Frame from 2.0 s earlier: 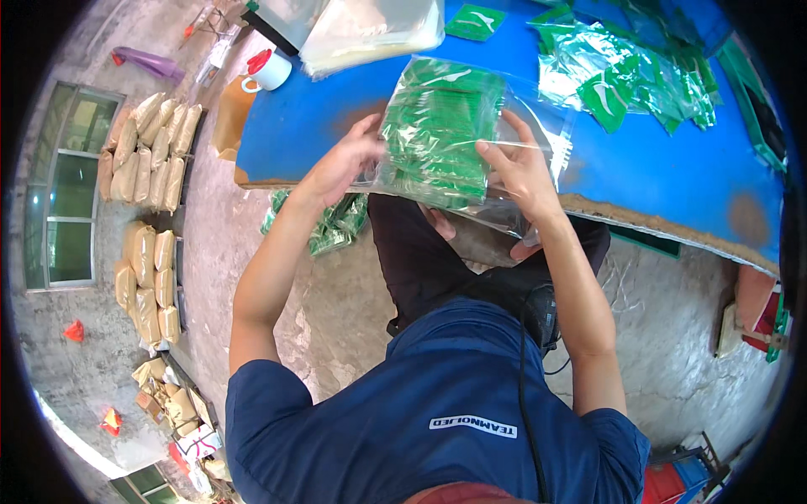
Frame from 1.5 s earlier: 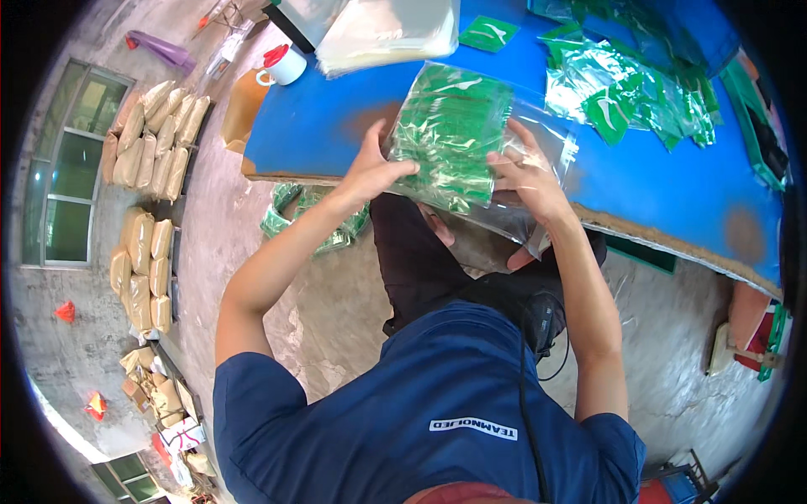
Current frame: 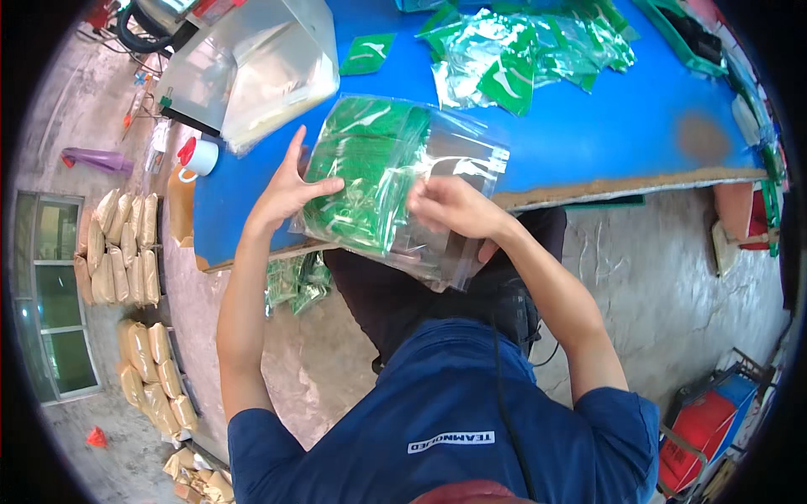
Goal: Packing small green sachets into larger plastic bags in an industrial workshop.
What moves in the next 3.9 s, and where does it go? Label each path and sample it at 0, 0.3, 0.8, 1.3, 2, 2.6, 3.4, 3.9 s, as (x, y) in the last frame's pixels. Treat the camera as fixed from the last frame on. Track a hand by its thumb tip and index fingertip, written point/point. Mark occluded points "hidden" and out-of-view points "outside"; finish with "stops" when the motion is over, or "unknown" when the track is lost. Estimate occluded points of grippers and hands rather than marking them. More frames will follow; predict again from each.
clear plastic bag filled with green sachets: (372, 176) (379, 162) (369, 164) (362, 166) (383, 158) (365, 162) (319, 130) (339, 148)
left hand: (345, 180)/(318, 136) (338, 155)/(335, 123) (346, 276)/(335, 275) (333, 284)/(335, 276) (328, 143)/(297, 120) (285, 239)/(285, 225) (221, 163)/(224, 156) (218, 155)/(229, 148)
right hand: (403, 204)/(405, 209) (367, 255)/(355, 242) (356, 235)/(347, 219) (360, 287)/(361, 281) (667, 307)/(658, 305) (485, 199)/(465, 184) (427, 33)/(431, 32) (422, 36)/(422, 40)

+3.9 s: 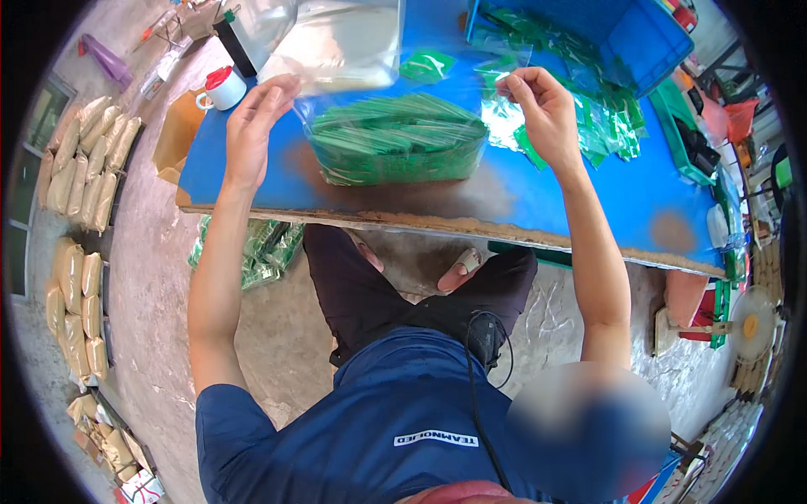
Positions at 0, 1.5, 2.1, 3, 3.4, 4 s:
clear plastic bag filled with green sachets: (397, 136) (381, 174) (379, 170) (321, 293) (233, 259) hidden
loose pile of green sachets: (580, 116) (580, 116) (580, 116) (580, 116) (569, 126) (516, 137)
left hand: (276, 89)/(287, 88) (271, 189)/(282, 206) (290, 145)/(284, 139) (289, 277)/(319, 275) (231, 293)/(246, 292) (404, 256)/(414, 259)
right hand: (510, 79)/(505, 81) (470, 145)/(468, 173) (446, 119)/(459, 117) (362, 247)/(364, 242) (519, 106)/(546, 88) (481, 198)/(511, 172)

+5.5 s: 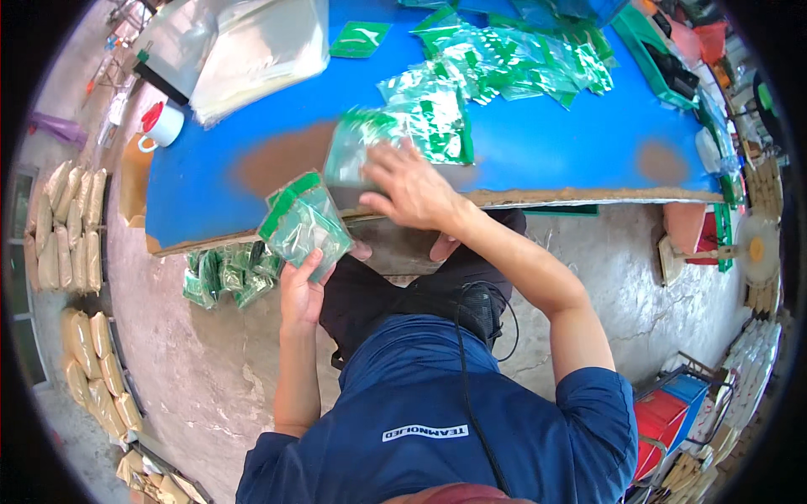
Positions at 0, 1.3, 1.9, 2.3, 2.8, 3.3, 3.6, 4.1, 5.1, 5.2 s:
stack of green sachets: (305, 227) (323, 218) (321, 222) (328, 227) (339, 224) (339, 231) (335, 226) (312, 232) (306, 231) (315, 238)
loose pile of green sachets: (485, 78) (472, 67) (472, 67) (472, 67) (472, 67) (486, 64) (507, 67) stops
left hand: (321, 249)/(316, 234) (334, 248)/(331, 228) (340, 238)/(334, 221) (339, 255)/(329, 232) (345, 250)/(345, 226) (347, 262)/(341, 233) (349, 253)/(341, 223) (324, 264)/(317, 236) (312, 280)/(301, 236) (314, 281)/(306, 238)
right hand: (371, 197)/(371, 173) (418, 174)/(423, 167) (359, 198)/(374, 195) (362, 176)/(365, 165) (425, 69)/(433, 65) (411, 108)/(421, 68) (401, 225)/(392, 193) (378, 225)/(365, 213) (427, 214)/(427, 171) (425, 217)/(417, 193)

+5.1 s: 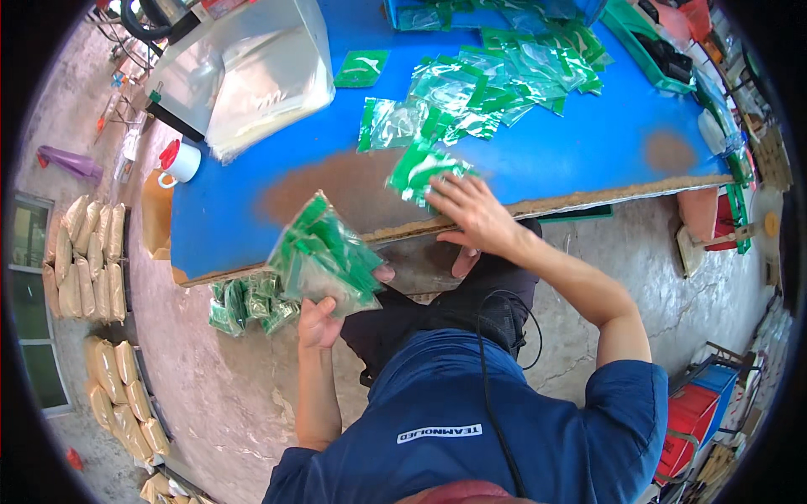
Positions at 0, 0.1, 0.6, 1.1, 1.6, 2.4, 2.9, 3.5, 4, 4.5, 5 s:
stack of green sachets: (325, 258) (335, 264) (324, 257) (330, 261) (322, 262) (318, 278) (361, 247) (338, 270) (349, 259) (347, 263) (358, 251)
single green sachet: (361, 68) (361, 68) (361, 68) (361, 68) (361, 68) (369, 162) (388, 252) hidden hidden hidden hidden
left hand: (335, 305)/(321, 264) (337, 305)/(326, 265) (341, 299)/(331, 261) (331, 285)/(336, 265) (332, 293)/(327, 262) (324, 317)/(316, 285) (346, 270)/(351, 246) (332, 301)/(342, 273) (354, 287)/(353, 261) (353, 293)/(351, 262) (360, 293)/(360, 260)
right hand: (439, 232)/(434, 192) (437, 236)/(426, 214) (376, 158)/(384, 141) (379, 177)/(402, 149) (409, 279)/(388, 219) (377, 235)/(376, 175) (391, 215)/(389, 208) (418, 127)/(439, 86) (399, 242)/(387, 222) (383, 245)/(387, 239) (412, 139)/(416, 111)

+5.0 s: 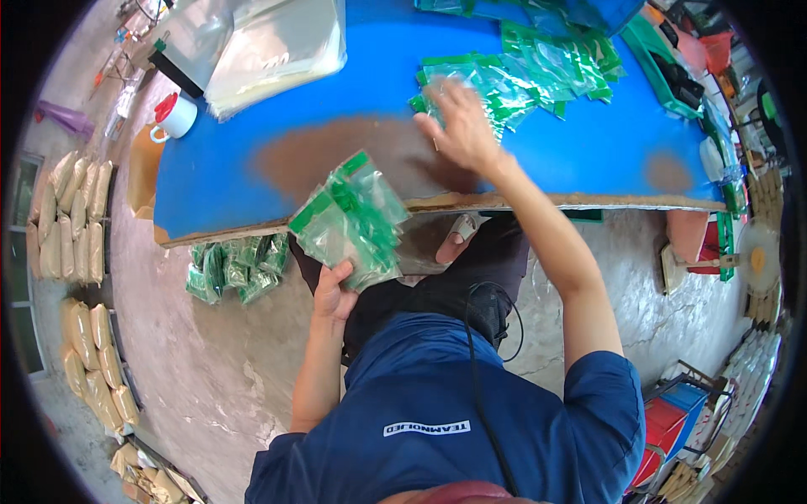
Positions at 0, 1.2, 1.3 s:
stack of green sachets: (349, 224) (329, 237) (328, 239)
left hand: (348, 267)/(350, 234) (326, 270)/(331, 246) (322, 274)/(329, 248)
right hand: (421, 117)/(429, 90) (397, 138)/(415, 112) (391, 160)/(402, 132)

